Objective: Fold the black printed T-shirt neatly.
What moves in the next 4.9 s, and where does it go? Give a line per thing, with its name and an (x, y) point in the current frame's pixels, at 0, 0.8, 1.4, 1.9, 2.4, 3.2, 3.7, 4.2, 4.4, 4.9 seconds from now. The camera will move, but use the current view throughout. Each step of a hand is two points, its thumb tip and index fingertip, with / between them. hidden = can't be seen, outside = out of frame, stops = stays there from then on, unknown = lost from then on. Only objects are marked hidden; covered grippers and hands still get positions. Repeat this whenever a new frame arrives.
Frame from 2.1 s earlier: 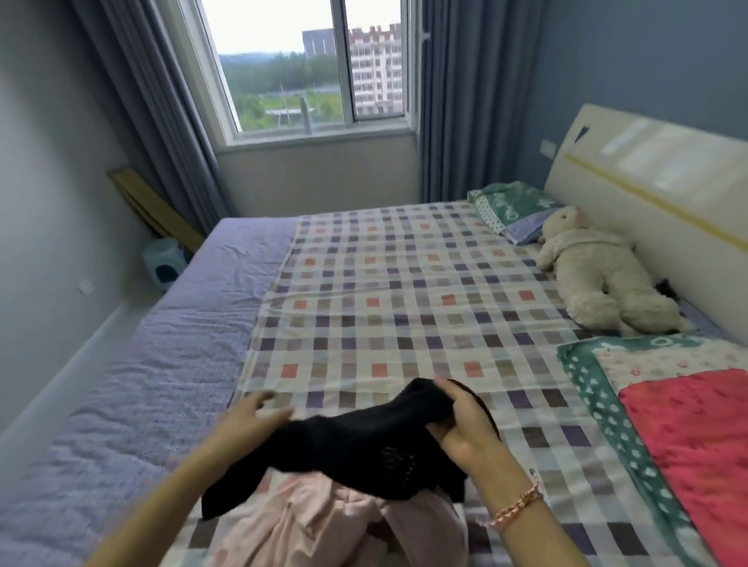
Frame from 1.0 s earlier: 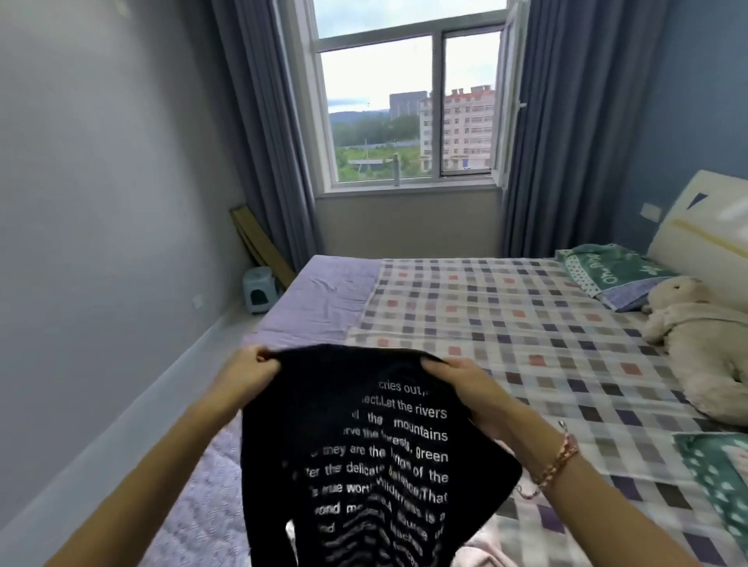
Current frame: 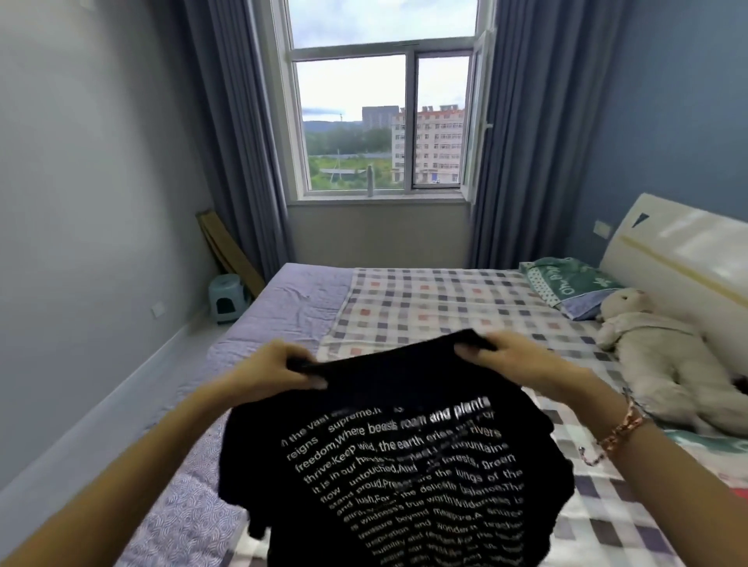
black printed T-shirt: (403, 468) (377, 484) (372, 423) (250, 354) (159, 334) (201, 489) outside (221, 558) stops
left hand: (324, 384)/(317, 380) (241, 373)/(249, 376) (195, 293)/(214, 303) (56, 175)/(98, 187) (94, 214)/(107, 234) unknown
right hand: (450, 354)/(448, 362) (481, 347)/(482, 354) (432, 253)/(431, 269) (301, 166)/(290, 187) (180, 216)/(173, 232) unknown

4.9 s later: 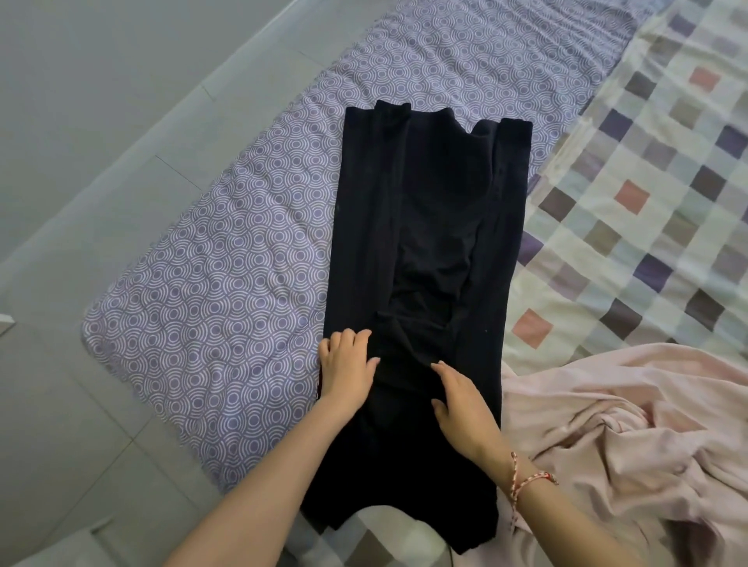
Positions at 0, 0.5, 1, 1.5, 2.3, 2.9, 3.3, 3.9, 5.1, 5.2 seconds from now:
black printed T-shirt: (418, 316) (419, 321) (418, 317) (419, 315) (415, 296) (440, 221) (455, 203) (425, 230) (411, 289) (416, 297)
left hand: (377, 346)/(366, 318) (378, 359)/(360, 354) (369, 352)/(360, 383) (370, 345)/(376, 344) (409, 236)/(418, 239) (486, 144)/(477, 139) (520, 80)/(507, 102) (474, 138)/(475, 149) (427, 336)/(418, 306) (423, 337)/(412, 306)
right hand: (435, 395)/(432, 357) (441, 408)/(436, 373) (400, 470)/(423, 436) (450, 530)/(429, 483) (494, 249)/(493, 254) (514, 125)/(519, 123) (539, 84)/(544, 81) (499, 134)/(511, 150) (443, 318)/(447, 300) (442, 319)/(452, 287)

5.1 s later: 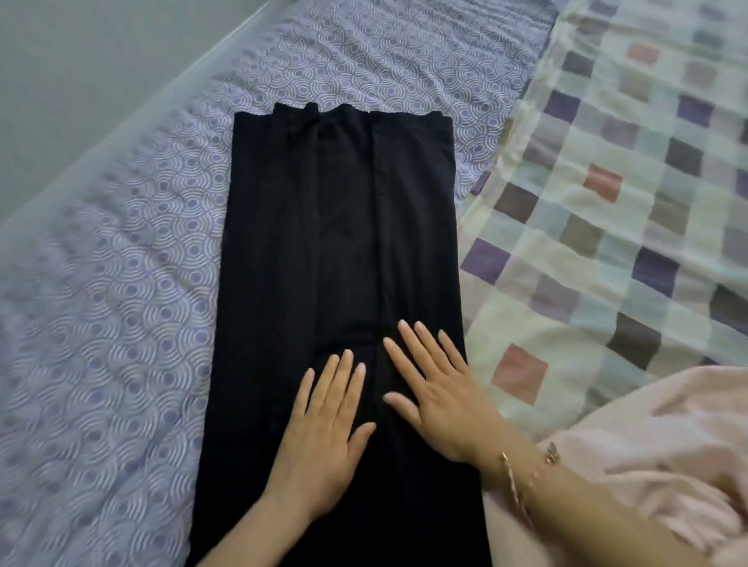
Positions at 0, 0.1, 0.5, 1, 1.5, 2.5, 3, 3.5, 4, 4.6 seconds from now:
black printed T-shirt: (341, 339) (347, 351) (351, 400) (335, 431) (338, 427) (340, 295) (339, 305) (340, 471) (325, 453) (314, 367)
left hand: (368, 412)/(352, 364) (363, 414)/(342, 366) (294, 532)/(252, 478) outside outside (222, 353)/(223, 386) (218, 375)/(209, 420) outside (269, 349)/(263, 344) (236, 227)/(240, 196)
right hand: (388, 380)/(396, 347) (383, 385)/(397, 328) outside/(408, 533) outside outside (441, 345)/(438, 380) (424, 381)/(441, 414) outside/(523, 566) (292, 318)/(306, 308) (243, 245)/(259, 217)

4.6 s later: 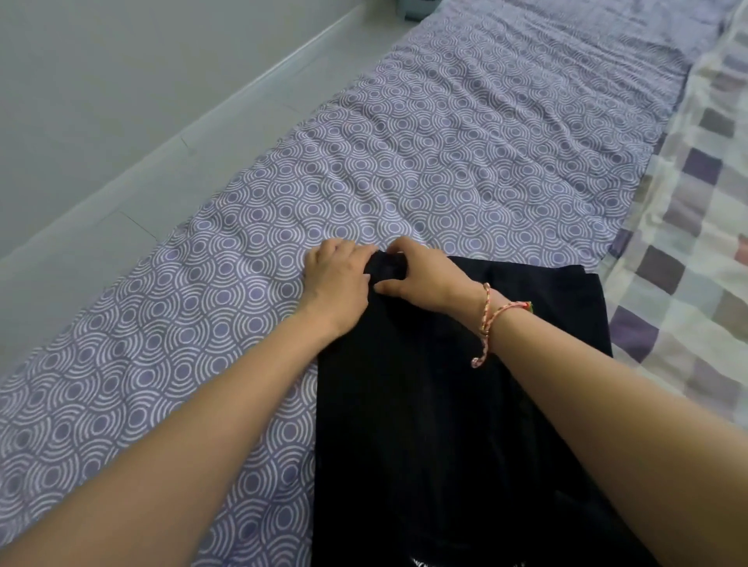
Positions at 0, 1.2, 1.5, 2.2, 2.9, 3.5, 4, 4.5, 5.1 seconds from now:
black printed T-shirt: (450, 427) (480, 444) (475, 458) (489, 520) (481, 437) (510, 511) (500, 532) (550, 483) (511, 408)
left hand: (369, 263)/(373, 231) (411, 255)/(388, 252) (391, 253)/(383, 236) (388, 395)/(349, 361) (428, 279)/(404, 284) (378, 409)/(348, 378) outside (391, 478)/(388, 470) (363, 431)/(374, 498)
right hand: (375, 283)/(387, 253) (420, 341)/(465, 340) (469, 369)/(474, 370) (520, 454)/(515, 401) (496, 298)/(503, 256) (539, 507)/(511, 450) outside (694, 451)/(686, 455) (609, 412)/(612, 437)

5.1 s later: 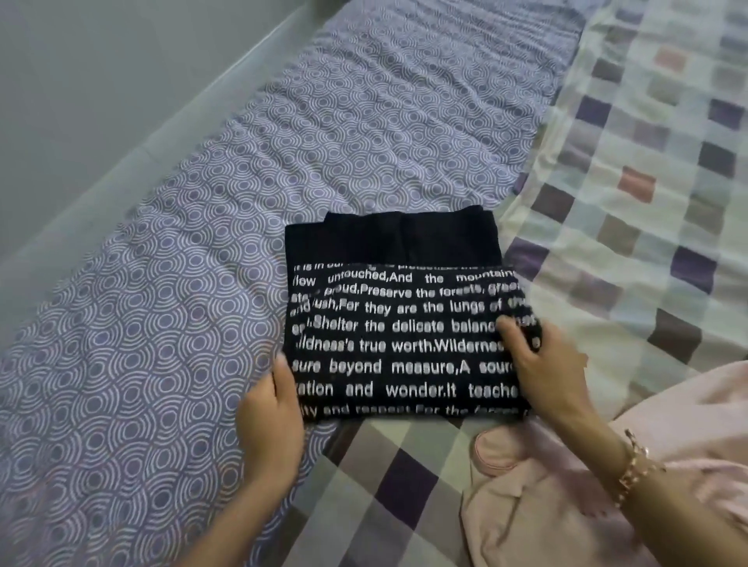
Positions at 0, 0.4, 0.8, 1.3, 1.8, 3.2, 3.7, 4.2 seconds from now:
black printed T-shirt: (406, 318) (406, 334) (402, 336) (400, 330) (401, 327) (394, 302) (398, 307) (400, 306)
left hand: (282, 352)/(293, 401) (305, 379)/(298, 431) (300, 336)/(297, 378) (302, 320)/(298, 322) (358, 467)/(368, 379) (306, 281)/(277, 270) (342, 294)/(313, 262) (378, 310)/(352, 268)
right hand: (495, 315)/(503, 338) (491, 363)/(496, 394) (478, 317)/(487, 323) (485, 311)/(488, 311) (433, 448)/(419, 382) (481, 271)/(502, 252) (421, 285)/(445, 250) (450, 276)/(497, 243)

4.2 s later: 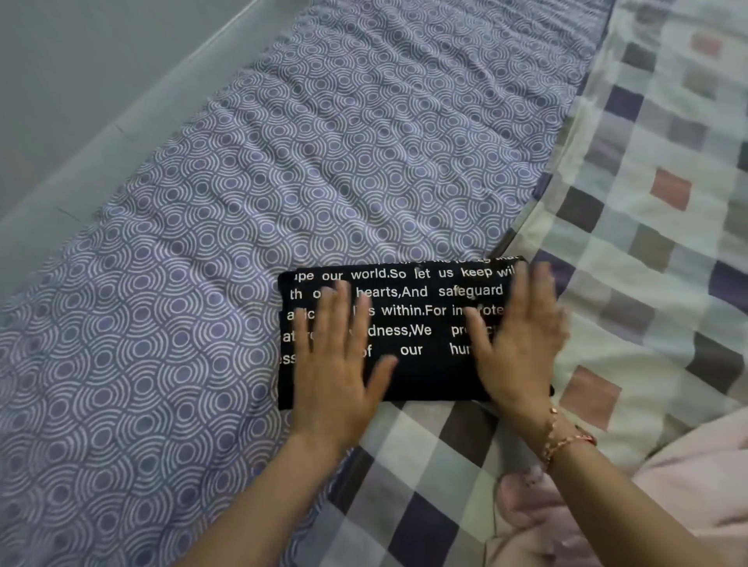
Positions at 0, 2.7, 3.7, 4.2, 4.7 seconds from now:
black printed T-shirt: (411, 336) (400, 393) (403, 404) outside hidden
left hand: (387, 344)/(356, 292) (416, 425)/(437, 408) (386, 331)/(366, 340) unknown
right hand: (468, 302)/(521, 264) (430, 345)/(439, 366) (448, 363)/(447, 334) unknown

